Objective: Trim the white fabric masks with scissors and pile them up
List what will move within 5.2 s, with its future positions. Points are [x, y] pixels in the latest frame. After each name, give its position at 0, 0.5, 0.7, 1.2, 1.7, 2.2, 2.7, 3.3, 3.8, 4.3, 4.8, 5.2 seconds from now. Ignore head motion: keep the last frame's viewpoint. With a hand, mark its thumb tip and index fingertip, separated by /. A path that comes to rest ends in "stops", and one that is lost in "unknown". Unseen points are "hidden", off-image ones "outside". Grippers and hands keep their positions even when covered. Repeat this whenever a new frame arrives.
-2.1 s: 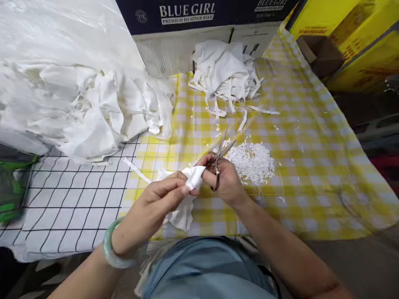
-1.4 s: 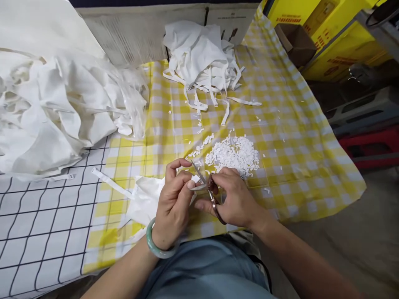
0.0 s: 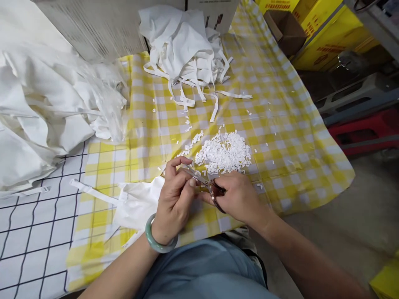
metal scissors with reddish-brown handles: [207, 182] [204, 193] [157, 217] [178, 182] [146, 196] [150, 206] [127, 226] [162, 210] [175, 194] [186, 192] [189, 191] [191, 190]
white fabric mask: [140, 203] [153, 211] [152, 210] [159, 205] [144, 214] [152, 209] [134, 217] [147, 221] [138, 208] [132, 204] stops
left hand: [193, 177]/[199, 189] [98, 219]/[113, 208] [112, 220]/[115, 219] [107, 217]/[116, 218] [5, 272]/[33, 274] [81, 236]/[105, 250] [73, 290]/[103, 286] [121, 215]/[136, 221] [156, 200]/[169, 209] [163, 191]/[170, 206] [167, 191]/[174, 208] [171, 190]/[180, 201]
right hand: [196, 193]/[219, 198] [185, 206]/[194, 189] [146, 221]/[146, 213] [172, 194]/[173, 189] [147, 208]/[140, 205] [142, 215]/[132, 213] [125, 225]/[110, 233] [143, 230]/[158, 218] [150, 215]/[161, 205] [174, 211]/[195, 198] [178, 208]/[200, 202] [178, 206]/[203, 202]

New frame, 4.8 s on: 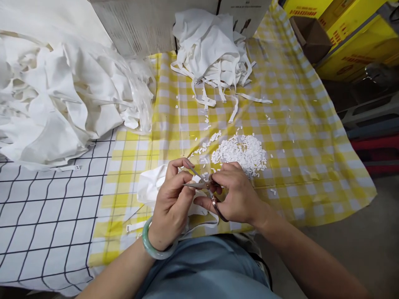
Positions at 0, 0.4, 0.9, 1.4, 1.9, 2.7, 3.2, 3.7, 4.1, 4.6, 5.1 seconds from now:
metal scissors with reddish-brown handles: [208, 185] [210, 185] [224, 182] [156, 238] outside [96, 131] [106, 150] [196, 196] [199, 182] [173, 198] [212, 200]
white fabric mask: [155, 188] [153, 188] [159, 185] [160, 189] [210, 43] stops
white fabric mask: hidden hidden hidden hidden hidden [121, 146] [97, 160] [125, 206] [132, 206] [83, 223] [123, 203]
left hand: [194, 180]/[197, 197] [196, 180]/[203, 192] [210, 178]/[212, 192] [147, 230]/[154, 213] [196, 71]/[193, 64] [134, 173]/[138, 163] [53, 146]/[58, 157] [150, 207]/[171, 187] [142, 232]/[158, 233] [126, 234]/[147, 246] [188, 191]/[195, 207]
right hand: [197, 199]/[219, 197] [197, 198]/[220, 198] [214, 190]/[237, 197] [174, 235]/[161, 225] outside [114, 135]/[104, 129] [96, 163]/[105, 152] [180, 216]/[184, 205] [177, 196]/[183, 186] [133, 229]/[152, 214] [198, 220]/[219, 213]

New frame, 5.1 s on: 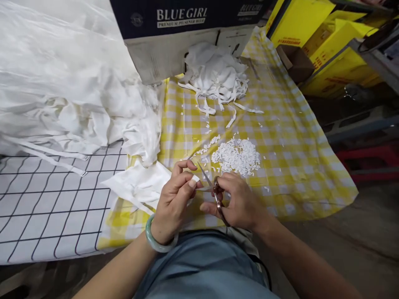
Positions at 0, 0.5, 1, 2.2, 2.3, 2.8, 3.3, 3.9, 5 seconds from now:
metal scissors with reddish-brown handles: [213, 189] [212, 187] [212, 187] [245, 169] [242, 165] [184, 173] [152, 186] [162, 179] [143, 200]
white fabric mask: [142, 184] [152, 181] [154, 179] [156, 180] [151, 182] [157, 198] [126, 201] [149, 195] [118, 209]
left hand: [194, 178]/[199, 192] [198, 181]/[205, 194] [201, 181]/[208, 191] [212, 177]/[214, 190] [203, 184]/[207, 198] [120, 205]/[130, 201] [33, 243]/[31, 242] [137, 219]/[141, 215] [96, 236]/[111, 243]
right hand: [201, 205]/[219, 200] [201, 202]/[220, 199] [200, 201]/[221, 201] [229, 172]/[238, 176] [223, 173]/[230, 170] [169, 182]/[177, 180] [138, 198]/[144, 188] [156, 188]/[156, 182] [125, 218]/[135, 210]

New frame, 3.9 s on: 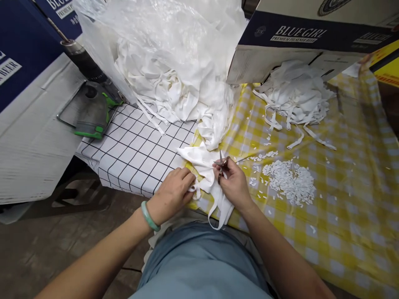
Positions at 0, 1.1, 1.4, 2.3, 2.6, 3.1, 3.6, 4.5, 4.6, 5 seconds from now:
metal scissors with reddish-brown handles: [222, 165] [220, 173] [220, 153] [246, 173] [256, 188] [254, 189] [255, 189] [274, 200] [238, 194] [286, 121]
white fabric mask: [208, 173] [203, 169] [202, 170] [202, 184] [186, 177] [183, 173] [183, 173] [202, 186] [193, 179] [222, 128]
left hand: [193, 186]/[196, 185] [198, 180]/[195, 191] [210, 180]/[212, 189] [241, 161]/[248, 173] [250, 169]/[254, 181] [250, 175]/[252, 187] [254, 176]/[256, 189] [231, 165]/[233, 176] [208, 171]/[210, 169] [257, 118]/[268, 113]
right hand: [215, 170]/[216, 165] [206, 179]/[210, 178] [206, 162]/[208, 163] [233, 175]/[230, 174] [244, 200]/[262, 204] [244, 200]/[262, 203] [243, 198]/[261, 202] [253, 200]/[262, 192] [227, 204]/[239, 185] [271, 130]/[279, 124]

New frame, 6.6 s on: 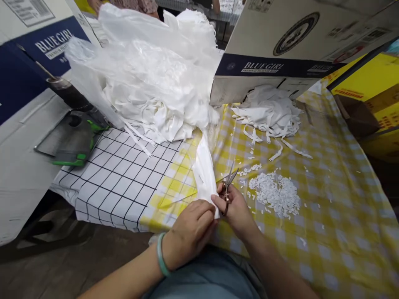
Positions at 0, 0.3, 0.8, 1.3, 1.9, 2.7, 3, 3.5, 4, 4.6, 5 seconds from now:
metal scissors with reddish-brown handles: [227, 188] [227, 245] [236, 191] [211, 191] [187, 208] [218, 178] [224, 181] [246, 205] [248, 205] [247, 205] [254, 208]
white fabric mask: [205, 170] [206, 201] [197, 192] [185, 190] [174, 188] [189, 198] [200, 196] [200, 194] [210, 193] [213, 192] [215, 191]
left hand: [214, 225]/[218, 231] [200, 164]/[215, 159] [162, 180]/[172, 174] [156, 181]/[159, 176] [160, 196]/[164, 192] [185, 200]/[185, 209] [207, 199]/[210, 209] [239, 186]/[241, 201] [242, 193]/[241, 206] [248, 195]/[246, 208] [253, 194]/[252, 207]
right hand: [210, 197]/[219, 192] [214, 259]/[223, 249] [228, 195]/[234, 190] [213, 195]/[211, 191] [199, 205]/[194, 203] [200, 192]/[211, 185] [204, 192]/[212, 185] [237, 212]/[250, 212] [237, 216]/[255, 220] [237, 215]/[255, 221] [244, 212]/[262, 225]

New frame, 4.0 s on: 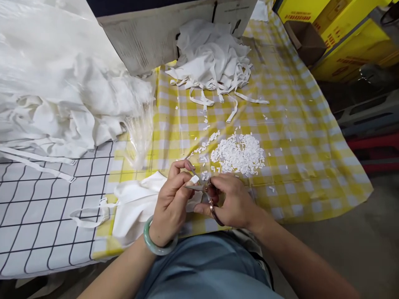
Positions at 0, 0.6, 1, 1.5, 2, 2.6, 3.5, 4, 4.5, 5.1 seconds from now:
metal scissors with reddish-brown handles: [206, 188] [206, 187] [215, 186] [218, 181] [139, 189] [179, 182] [200, 192] [205, 192] [205, 194] [217, 192]
white fabric mask: [140, 205] [141, 204] [148, 199] [160, 202] [124, 221] [153, 211] [167, 219] [156, 203] [154, 202] [163, 199]
left hand: [190, 182]/[193, 197] [195, 182]/[199, 196] [204, 176]/[209, 189] [139, 206]/[149, 205] [103, 190]/[109, 194] [136, 224]/[150, 231] [170, 189]/[181, 198] [185, 188]/[192, 204] [187, 189]/[196, 201] [205, 184]/[210, 196]
right hand: [196, 205]/[216, 201] [195, 205]/[216, 201] [205, 195]/[227, 199] [205, 190]/[215, 183] [130, 201]/[139, 188] [162, 199]/[164, 190] [176, 210]/[188, 202] [193, 213]/[215, 206] [193, 211]/[215, 208] [211, 199]/[228, 206]

